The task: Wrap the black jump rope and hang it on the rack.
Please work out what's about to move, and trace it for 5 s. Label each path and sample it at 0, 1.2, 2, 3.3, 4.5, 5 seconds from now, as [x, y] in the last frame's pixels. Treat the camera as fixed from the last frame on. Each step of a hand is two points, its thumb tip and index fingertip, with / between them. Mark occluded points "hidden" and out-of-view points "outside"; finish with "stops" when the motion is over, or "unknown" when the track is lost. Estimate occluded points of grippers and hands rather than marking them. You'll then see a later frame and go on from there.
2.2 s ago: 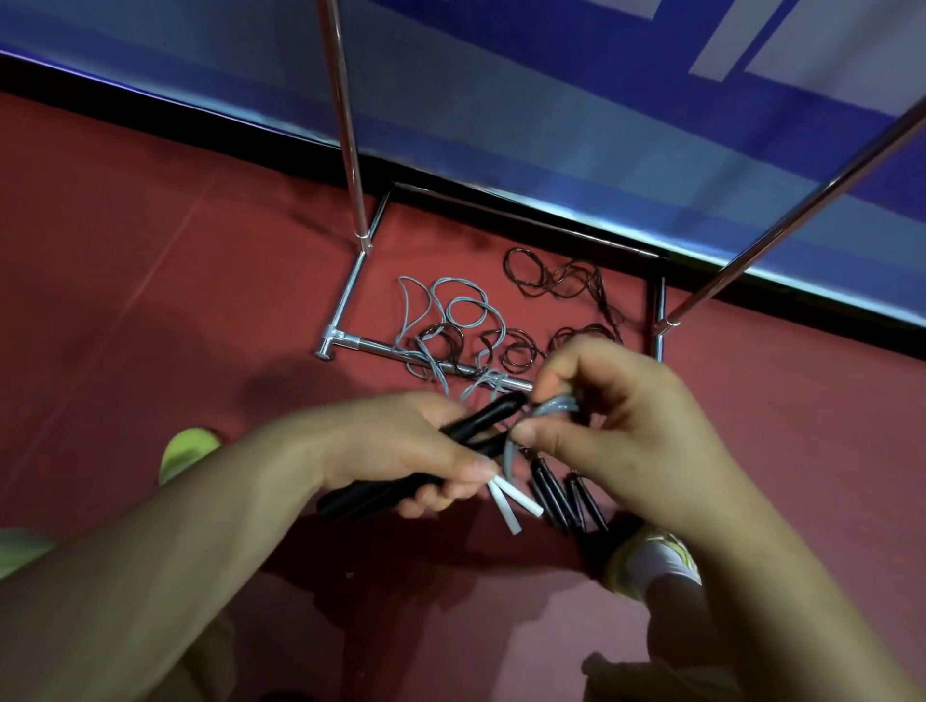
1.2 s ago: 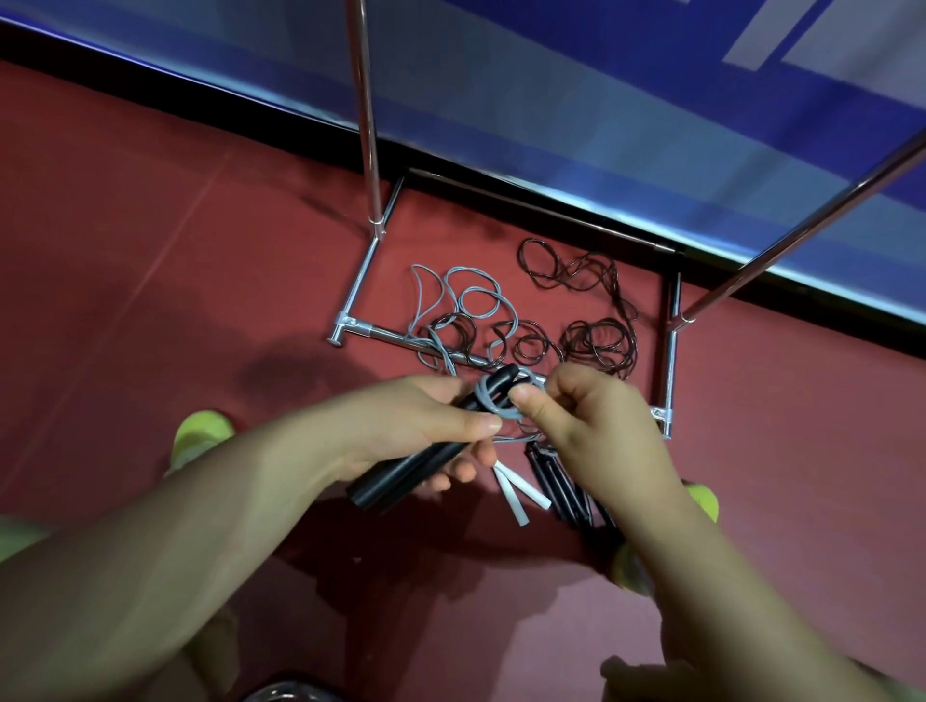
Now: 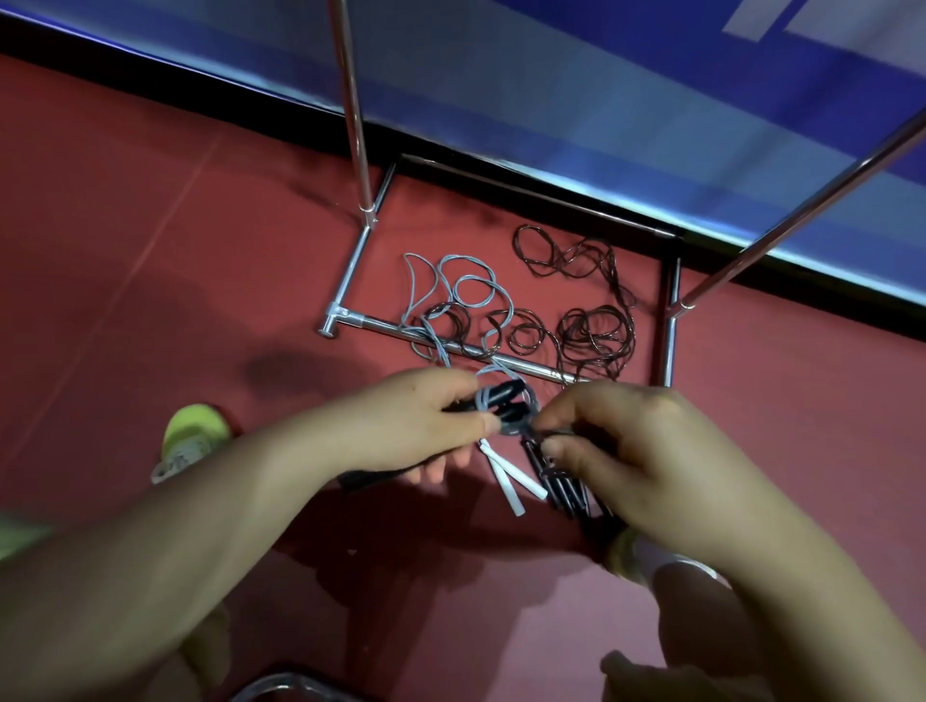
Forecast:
black-handled jump rope with gray cord: [456, 427] [459, 400] [426, 359] [419, 344] [457, 390] [434, 378]
left hand: [493, 418]/[485, 430] [517, 419]/[501, 398] [446, 369]/[444, 392] [439, 357]/[435, 372] [481, 416]/[464, 431] [445, 395]/[435, 406]
right hand: [542, 448]/[535, 446] [514, 363]/[517, 409] [501, 427]/[510, 441] [456, 414]/[441, 415] [512, 330]/[514, 410] [456, 426]/[504, 463]

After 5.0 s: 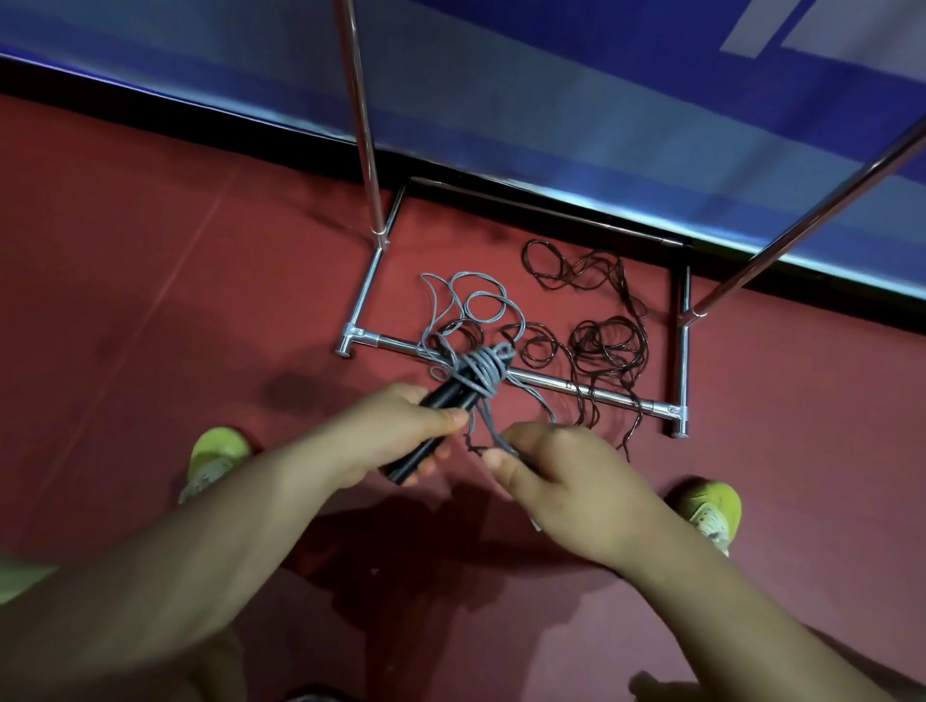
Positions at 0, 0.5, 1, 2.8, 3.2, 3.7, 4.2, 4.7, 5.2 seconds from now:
black-handled jump rope with gray cord: [456, 398] [547, 577] [471, 415] [503, 398] [490, 400] [512, 406] [495, 410] [495, 416] [488, 397]
left hand: [466, 413]/[456, 425] [524, 618]/[510, 611] [482, 419]/[476, 449] [500, 397]/[482, 455] [489, 419]/[444, 431] [505, 383]/[508, 443] [480, 379]/[493, 479] [472, 407]/[481, 467] [485, 403]/[456, 429]
right hand: [480, 445]/[528, 480] [496, 487]/[520, 493] [507, 401]/[513, 450] [534, 376]/[544, 454] [526, 380]/[492, 447] [530, 374]/[531, 418] [525, 383]/[497, 426] [523, 393]/[530, 449] [532, 381]/[492, 437]

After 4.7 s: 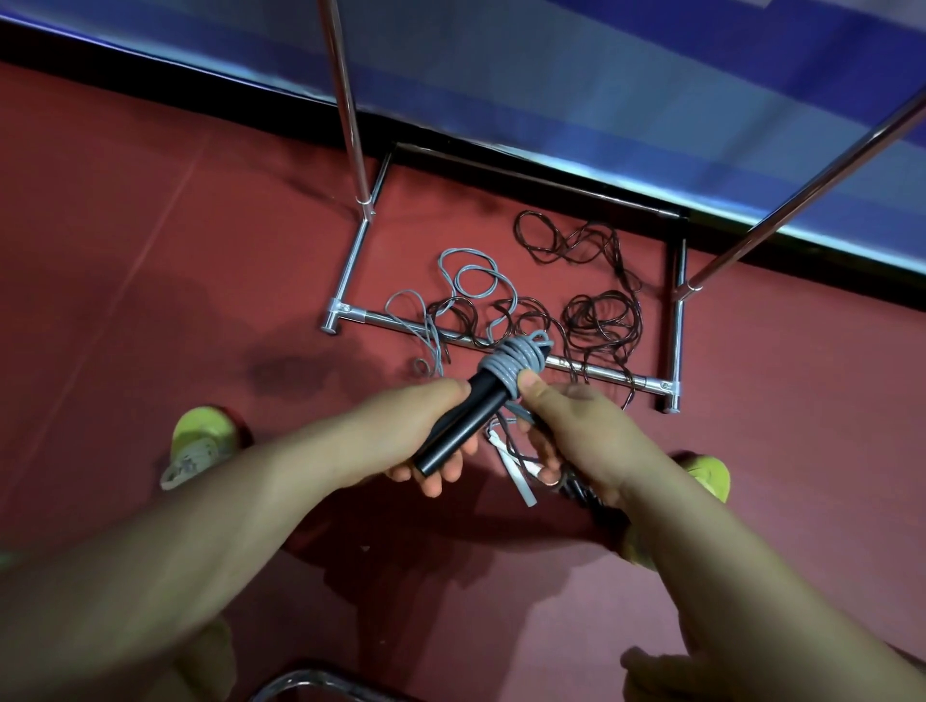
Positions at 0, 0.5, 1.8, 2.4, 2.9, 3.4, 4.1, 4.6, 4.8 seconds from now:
black-handled jump rope with gray cord: [486, 394] [479, 373] [487, 390] [486, 382] [507, 387] [494, 388] [480, 369] [497, 384] [517, 383]
left hand: [462, 384]/[471, 446] [476, 380]/[445, 407] [472, 363]/[467, 444] [478, 386]/[439, 402] [484, 349]/[483, 434] [485, 370]/[475, 455] [464, 369]/[437, 414] [498, 436]/[457, 398] [488, 357]/[519, 456]
right hand: [516, 369]/[523, 427] [525, 356]/[483, 415] [512, 362]/[512, 425] [520, 359]/[473, 432] [534, 389]/[516, 392] [518, 363]/[532, 412] [519, 356]/[473, 417] [499, 362]/[494, 412] [538, 373]/[521, 392]

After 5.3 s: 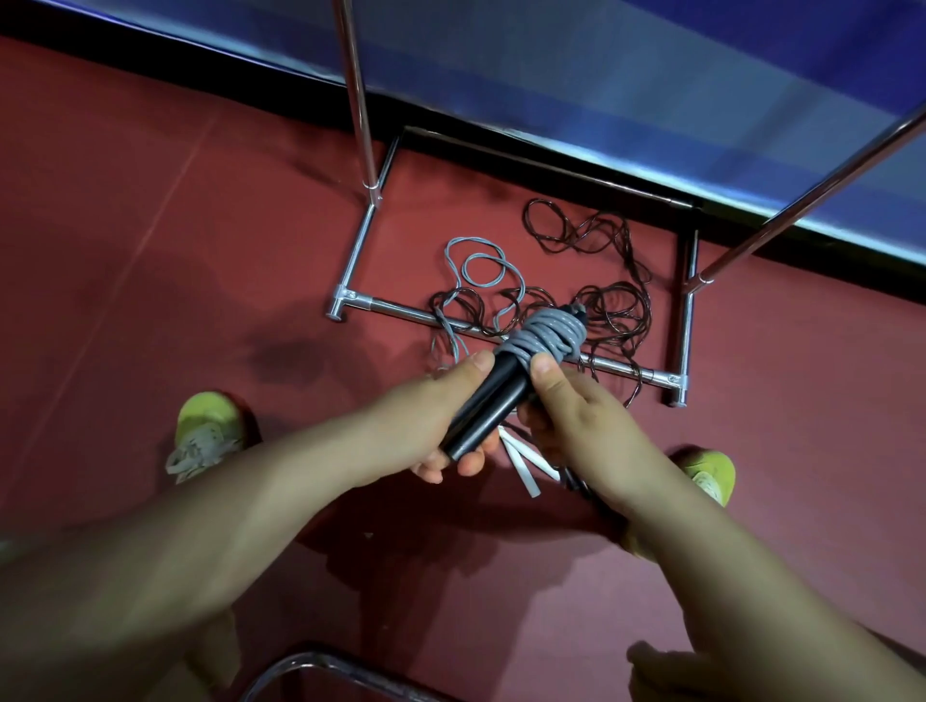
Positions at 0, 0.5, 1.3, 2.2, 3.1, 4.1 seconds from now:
black-handled jump rope with gray cord: [511, 376] [500, 375] [533, 369] [499, 373] [550, 373] [517, 371]
left hand: [494, 350]/[504, 429] [489, 367]/[477, 435] [515, 364]/[524, 456] [486, 356]/[466, 442] [500, 332]/[554, 480] [491, 346]/[499, 425]
right hand: [531, 353]/[539, 409] [522, 360]/[530, 435] [539, 369]/[506, 407] [505, 379]/[523, 442] [578, 366]/[578, 415] [537, 349]/[540, 422]

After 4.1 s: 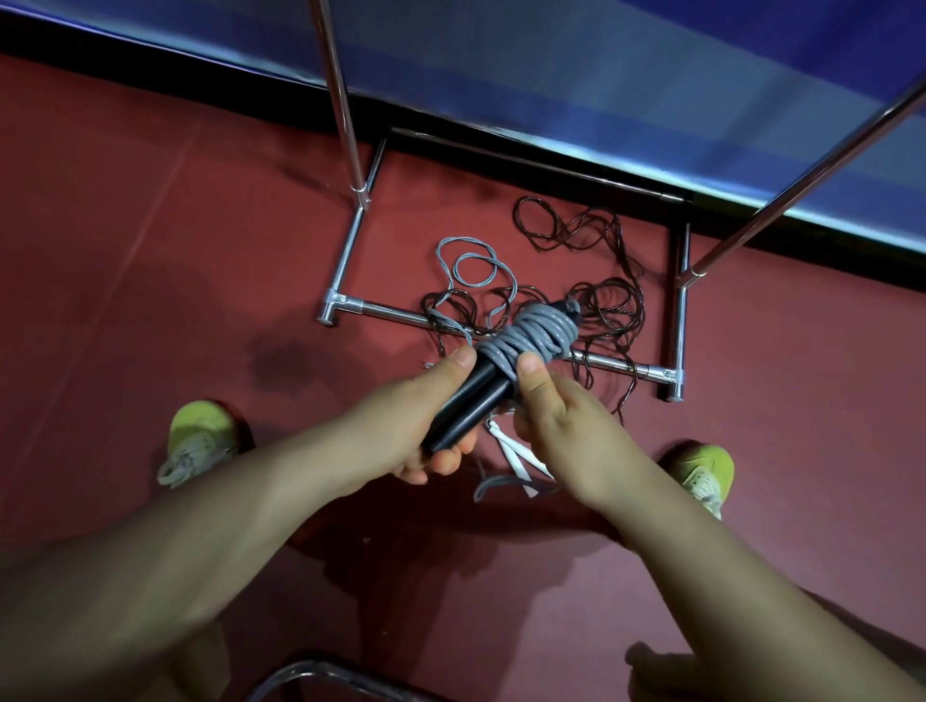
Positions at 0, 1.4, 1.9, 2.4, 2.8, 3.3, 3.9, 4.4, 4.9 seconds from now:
black-handled jump rope with gray cord: [501, 371] [485, 383] [482, 383] [479, 382] [477, 383] [489, 386] [496, 405] [470, 392] [475, 384]
left hand: [474, 346]/[484, 426] [496, 406]/[489, 453] unknown
right hand: [521, 348]/[525, 422] [491, 373]/[500, 434] unknown

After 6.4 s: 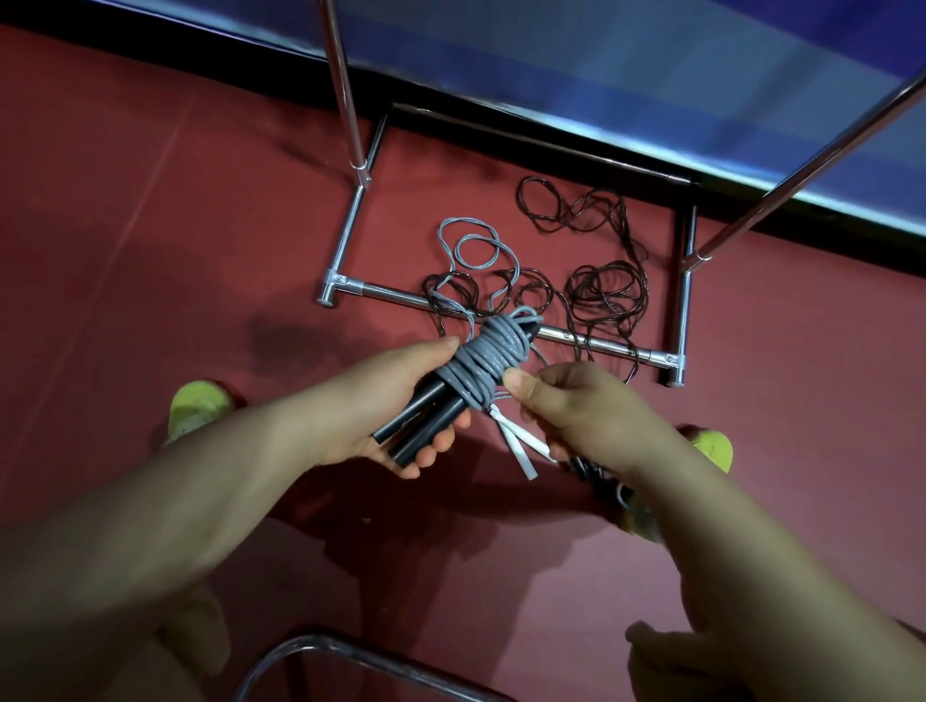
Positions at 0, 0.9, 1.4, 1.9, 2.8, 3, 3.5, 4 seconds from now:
black-handled jump rope with gray cord: [466, 379] [491, 361] [489, 407] [470, 390] [472, 359] [472, 369] [477, 409] [465, 420]
left hand: [463, 344]/[461, 426] [509, 412]/[477, 372] [504, 347]/[512, 466] [484, 330]/[505, 419] [479, 346]/[463, 385] [493, 394]/[469, 372] [487, 372]/[512, 422] [484, 399]/[494, 428]
right hand: [498, 369]/[526, 417] [525, 338]/[510, 385] [546, 371]/[523, 410] [513, 355]/[505, 395] [520, 353]/[504, 383] [515, 347]/[512, 393] [512, 389]/[487, 403] [511, 409]/[524, 433]

